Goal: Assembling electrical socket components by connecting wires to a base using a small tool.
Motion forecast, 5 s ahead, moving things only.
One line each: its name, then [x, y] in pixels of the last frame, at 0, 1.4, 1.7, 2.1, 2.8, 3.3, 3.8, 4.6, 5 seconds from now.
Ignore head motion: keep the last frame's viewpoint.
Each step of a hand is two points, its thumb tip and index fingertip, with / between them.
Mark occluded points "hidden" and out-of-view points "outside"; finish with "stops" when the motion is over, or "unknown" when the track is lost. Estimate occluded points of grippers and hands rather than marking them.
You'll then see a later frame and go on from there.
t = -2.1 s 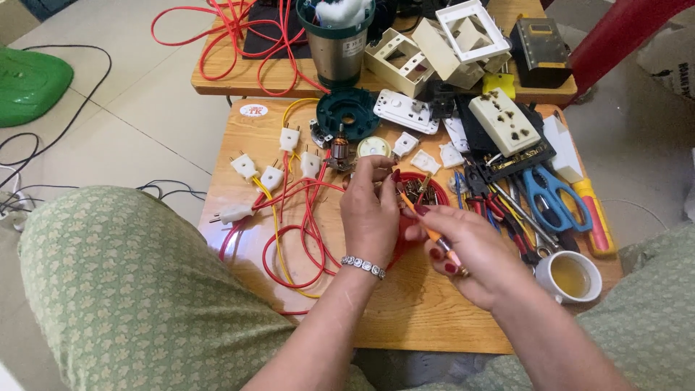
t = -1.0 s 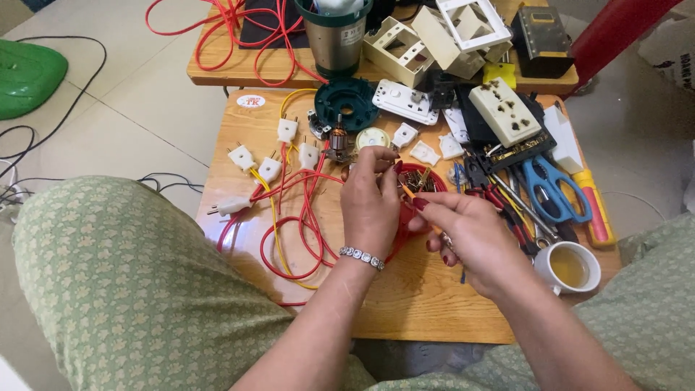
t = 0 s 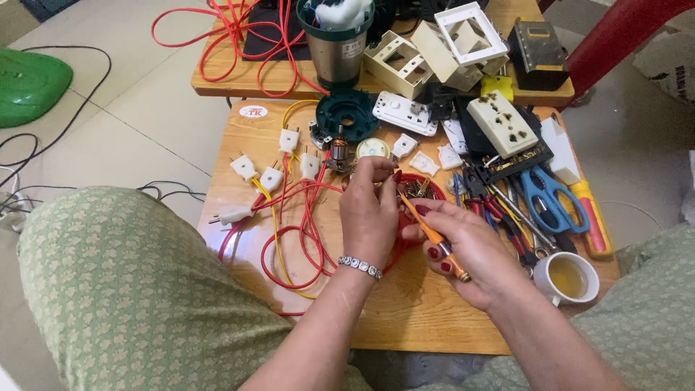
right hand: [425, 213]/[413, 207] [428, 212]/[415, 206] [425, 213]/[415, 201] [417, 214]/[409, 202] [422, 221]/[411, 204] [428, 221]/[411, 206] [427, 206]/[419, 215] [424, 206]/[427, 221] [421, 208]/[415, 222]

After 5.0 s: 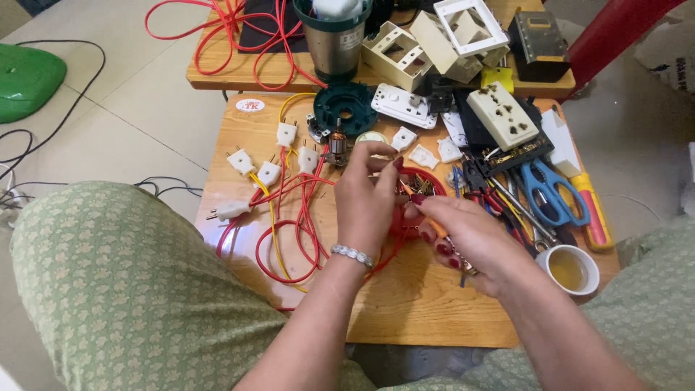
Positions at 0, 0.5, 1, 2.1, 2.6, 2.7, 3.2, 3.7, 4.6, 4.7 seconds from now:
orange tester screwdriver: [439, 229] [459, 181] [481, 167] [454, 219] [455, 221] [456, 220] [454, 218] [459, 224] hidden hidden
red cord with brass plug pins: [397, 239] [421, 239] [436, 193] [410, 220] stops
left hand: [389, 170]/[391, 153] [431, 202]/[423, 187] [435, 201]/[434, 192] [407, 179]/[406, 167] [408, 178]/[408, 170] [408, 179]/[408, 169] [406, 180]/[410, 170] stops
right hand: [422, 201]/[416, 216] [437, 185]/[439, 192] [455, 168]/[454, 175] [440, 184]/[430, 168] [439, 184]/[429, 170] [438, 184]/[430, 169] [437, 186]/[428, 169] [436, 189]/[427, 177] [443, 190]/[432, 179] [443, 191]/[433, 181]

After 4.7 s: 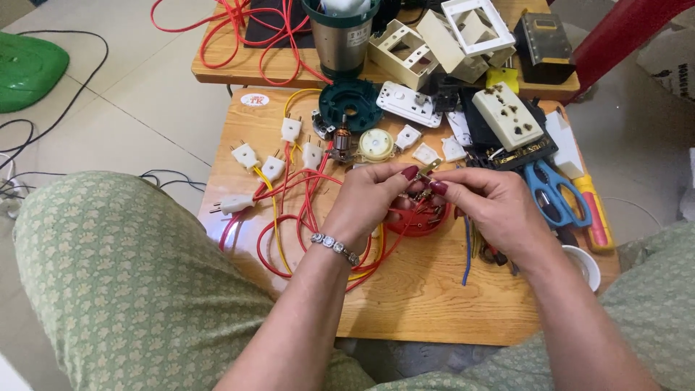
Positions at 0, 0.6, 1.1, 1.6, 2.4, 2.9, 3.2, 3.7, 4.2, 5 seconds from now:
orange tester screwdriver: hidden hidden hidden hidden [497, 173] [491, 175] [488, 175] [483, 175] [484, 175] [494, 173]
red cord with brass plug pins: [413, 214] [411, 215] [412, 216] [412, 217] [404, 230] [435, 182] [404, 236] [405, 236] [436, 187] [406, 236]
left hand: [408, 175]/[413, 171] [410, 171]/[415, 162] [407, 175]/[413, 169] [408, 169]/[414, 169] [433, 182]/[431, 181] [430, 184]/[433, 180] [430, 190]/[433, 189] [438, 194]/[435, 192] [430, 196]/[434, 189] [431, 185]/[439, 186]
right hand: [444, 189]/[435, 178] [443, 181]/[431, 176] [446, 191]/[435, 183] [441, 182]/[433, 176] [449, 164]/[451, 170] [449, 164]/[451, 173] [451, 166]/[450, 174] [455, 169]/[453, 180] [457, 177]/[455, 186] [460, 168]/[460, 181]

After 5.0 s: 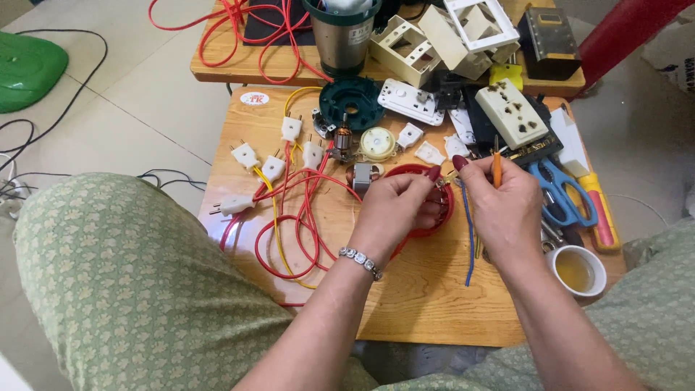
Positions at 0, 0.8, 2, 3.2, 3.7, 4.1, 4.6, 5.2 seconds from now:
orange tester screwdriver: [496, 173] [512, 172] [469, 195] [475, 195] [475, 192] [469, 194] [463, 179] [467, 169]
red cord with brass plug pins: [407, 237] [411, 226] [419, 200] [426, 211] [417, 204] [427, 197] [411, 188] [416, 194]
white plug casing half: [429, 153] [429, 153] [429, 153] [429, 153] [429, 153] [429, 153] [437, 166] [435, 150]
left hand: [432, 185]/[440, 186] [395, 174]/[399, 175] [415, 180]/[427, 185] [355, 184]/[365, 158] [368, 173]/[362, 147] [423, 212]/[417, 176] [416, 203]/[403, 166] [412, 210]/[408, 176]
right hand: [462, 168]/[461, 181] [479, 171]/[472, 171] [433, 185]/[438, 178] [442, 195]/[449, 190] [449, 191]/[445, 186] [445, 203]/[443, 188] [454, 189]/[449, 177] [452, 174]/[451, 168]

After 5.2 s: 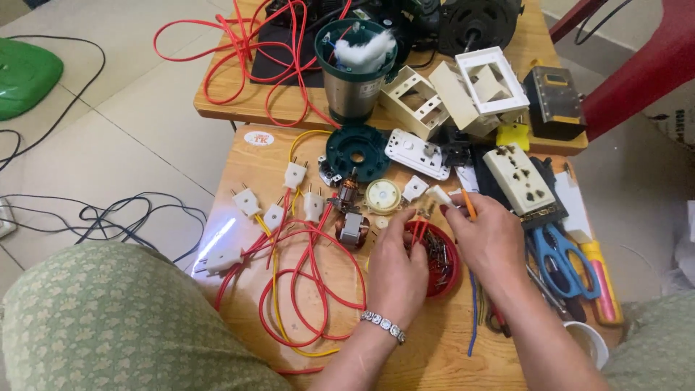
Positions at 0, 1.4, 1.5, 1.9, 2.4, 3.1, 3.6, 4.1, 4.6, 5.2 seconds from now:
orange tester screwdriver: [469, 206] [439, 223] [453, 223] [452, 243] stops
white plug casing half: [439, 197] [379, 198] [381, 199] [388, 200] [392, 201] [395, 199] [400, 202] stops
left hand: [414, 248]/[410, 211] [381, 196]/[382, 189] [383, 196]/[383, 189] [389, 197]/[381, 180] [391, 199]/[384, 179] [390, 198]/[381, 179] [399, 198]/[396, 176] [399, 203]/[400, 177] [412, 196]/[398, 181] [400, 200]/[395, 185]
right hand: [455, 211]/[453, 204] [409, 238]/[436, 217] [417, 233]/[444, 206] [430, 210]/[423, 206] [416, 215]/[423, 211] [416, 213]/[419, 209] [418, 215]/[433, 210] [416, 217]/[433, 214] stops

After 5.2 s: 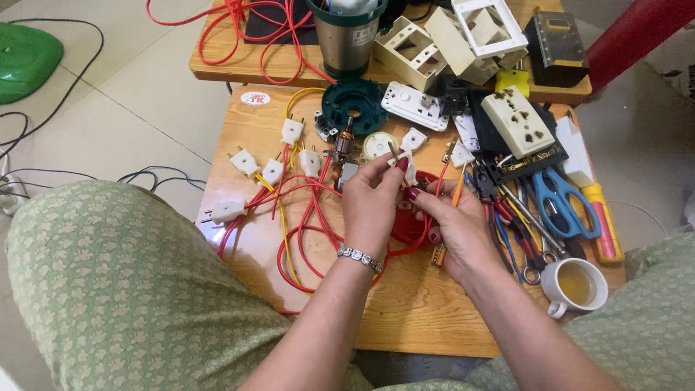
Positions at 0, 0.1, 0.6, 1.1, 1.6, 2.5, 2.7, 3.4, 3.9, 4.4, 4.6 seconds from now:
orange tester screwdriver: [452, 211] [451, 210] [453, 211] [451, 209] [459, 195] [452, 196] [446, 195] [455, 195] stops
red cord with brass plug pins: [425, 204] [424, 203] [426, 204] [422, 202] [419, 198] [417, 190] [416, 190] [418, 191] [419, 191] stops
left hand: [399, 171]/[394, 158] [400, 173]/[395, 157] [400, 171]/[396, 159] [394, 161]/[390, 154] [401, 165]/[396, 151] [404, 169]/[403, 149] [406, 169]/[405, 149] [407, 165]/[404, 146] [406, 166]/[405, 142] [401, 167]/[397, 151] [403, 167]/[400, 149]
right hand: [411, 193]/[431, 189] [412, 193]/[431, 189] [412, 189]/[428, 182] [425, 183]/[423, 178] [418, 191]/[422, 184] [421, 197]/[423, 184] [424, 194]/[423, 182] [427, 191]/[425, 177] [427, 194]/[426, 180] [421, 188]/[423, 179] [420, 188]/[421, 179]

